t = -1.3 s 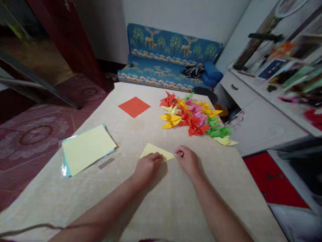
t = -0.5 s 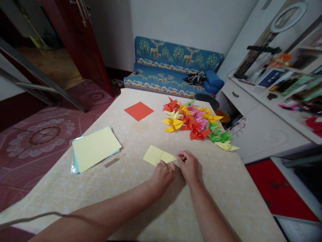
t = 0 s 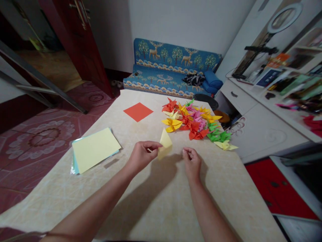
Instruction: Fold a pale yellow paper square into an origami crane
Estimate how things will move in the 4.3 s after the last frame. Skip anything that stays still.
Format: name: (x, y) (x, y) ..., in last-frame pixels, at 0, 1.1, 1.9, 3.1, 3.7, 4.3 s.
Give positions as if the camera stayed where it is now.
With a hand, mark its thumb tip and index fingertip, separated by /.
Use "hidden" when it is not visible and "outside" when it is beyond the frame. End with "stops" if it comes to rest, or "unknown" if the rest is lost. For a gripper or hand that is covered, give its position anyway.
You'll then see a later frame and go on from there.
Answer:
pale yellow folded origami paper: (165, 144) (164, 159) (161, 156) (158, 153) stops
left hand: (159, 150)/(162, 147) (156, 157)/(158, 144) (152, 166)/(160, 162) (151, 168)/(159, 163) stops
right hand: (185, 151)/(184, 149) (170, 167)/(170, 157) (170, 166)/(166, 166) (166, 153)/(166, 153) stops

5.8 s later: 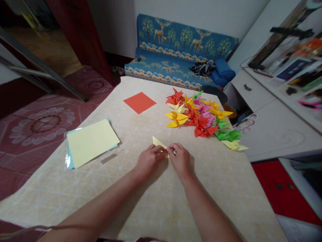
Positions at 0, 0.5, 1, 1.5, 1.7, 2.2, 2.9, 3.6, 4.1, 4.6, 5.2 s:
pale yellow folded origami paper: (161, 145) (163, 147) (164, 148) (162, 148) (162, 149) (159, 149) (162, 152) (158, 152) stops
left hand: (165, 156)/(168, 156) (165, 156)/(167, 156) (164, 159)/(168, 157) (162, 166)/(168, 159) (157, 173)/(163, 161) (155, 173)/(161, 166) (155, 173)/(161, 167) (155, 172)/(162, 164) stops
right hand: (169, 149)/(168, 150) (172, 153)/(172, 153) (181, 154)/(180, 155) (161, 174)/(163, 154) (157, 177)/(160, 157) (157, 165)/(164, 146) (146, 160)/(148, 140) (140, 134)/(142, 122) (142, 131)/(143, 121) stops

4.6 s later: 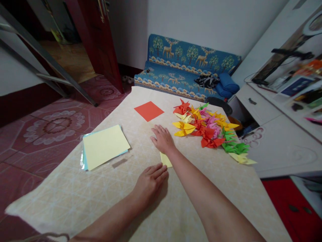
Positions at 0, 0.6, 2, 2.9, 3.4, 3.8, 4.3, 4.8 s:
pale yellow folded origami paper: (166, 160) (165, 160) (166, 159) (176, 138) (182, 142) (175, 144) (178, 156) (180, 160)
left hand: (164, 179)/(171, 172) (164, 180)/(170, 173) (163, 177)/(169, 170) (166, 146)/(168, 140) (177, 147)/(175, 146) (171, 143)/(171, 150) (178, 147)/(175, 156) (180, 151)/(176, 159)
right hand: (152, 138)/(152, 129) (152, 138)/(152, 129) (152, 135)/(153, 127) (194, 146)/(191, 141) (180, 146)/(180, 155) (184, 150)/(175, 152) (193, 149)/(186, 143) (191, 148)/(188, 144)

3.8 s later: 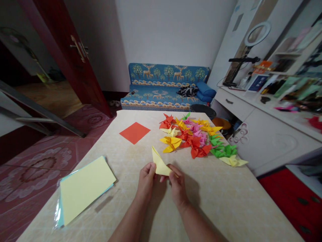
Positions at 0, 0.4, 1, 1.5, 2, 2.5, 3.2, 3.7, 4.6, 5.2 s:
pale yellow folded origami paper: (160, 165) (166, 177) (169, 181) (166, 178) (165, 178) (168, 173) (172, 174) (174, 176) (170, 176) (164, 173)
left hand: (157, 164)/(159, 172) (164, 167)/(164, 177) (167, 171)/(166, 181) (161, 166)/(161, 175) (159, 165)/(159, 173) (161, 166)/(162, 171) (164, 169)/(165, 166) (165, 169)/(166, 170) (175, 186)/(174, 170) (168, 178)/(166, 174)
right hand: (169, 170)/(162, 174) (178, 166)/(171, 160) (176, 166)/(173, 161) (170, 169)/(170, 160) (165, 175)/(165, 165) (167, 172)/(168, 165) (167, 170)/(168, 165) unknown

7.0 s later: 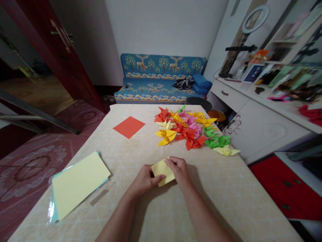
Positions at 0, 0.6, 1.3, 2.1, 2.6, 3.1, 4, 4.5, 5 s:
pale yellow folded origami paper: (164, 172) (166, 167) (160, 153) (157, 152) (156, 152) (157, 154) (150, 160) (155, 159) (160, 173)
left hand: (165, 177)/(162, 180) (166, 177)/(160, 186) (159, 164)/(158, 173) (158, 163)/(159, 172) (160, 164)/(158, 169) (149, 160)/(148, 167) (156, 164)/(155, 162) (147, 159)/(148, 162) (156, 164)/(157, 165)
right hand: (165, 160)/(170, 168) (171, 155)/(170, 162) (158, 163)/(159, 170) (168, 157)/(168, 164) (160, 162)/(162, 170) (161, 162)/(162, 172) (156, 172)/(157, 177) (167, 160)/(167, 167) (163, 163)/(163, 167)

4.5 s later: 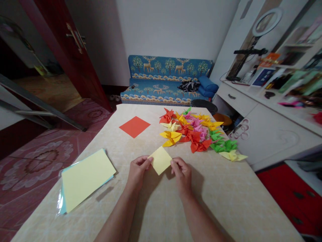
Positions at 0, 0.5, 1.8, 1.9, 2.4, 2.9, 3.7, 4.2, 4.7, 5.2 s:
pale yellow folded origami paper: (160, 160) (165, 174) (170, 172) (174, 170) (167, 172) (163, 183) (154, 172) (162, 158) (162, 155) (162, 160)
left hand: (153, 159)/(153, 162) (161, 165)/(162, 166) (159, 165)/(159, 169) (157, 163)/(157, 167) (163, 166)/(160, 169) (164, 167)/(162, 171) (153, 158)/(152, 162) (153, 158)/(157, 152) (161, 161)/(158, 153) (157, 159)/(156, 153)
right hand: (172, 161)/(172, 168) (169, 164)/(169, 168) (176, 161)/(176, 165) (179, 159)/(179, 163) (172, 162)/(171, 165) (166, 169)/(165, 172) (165, 170)/(163, 156) (172, 161)/(170, 160) (170, 161)/(170, 161) (173, 159)/(174, 154)

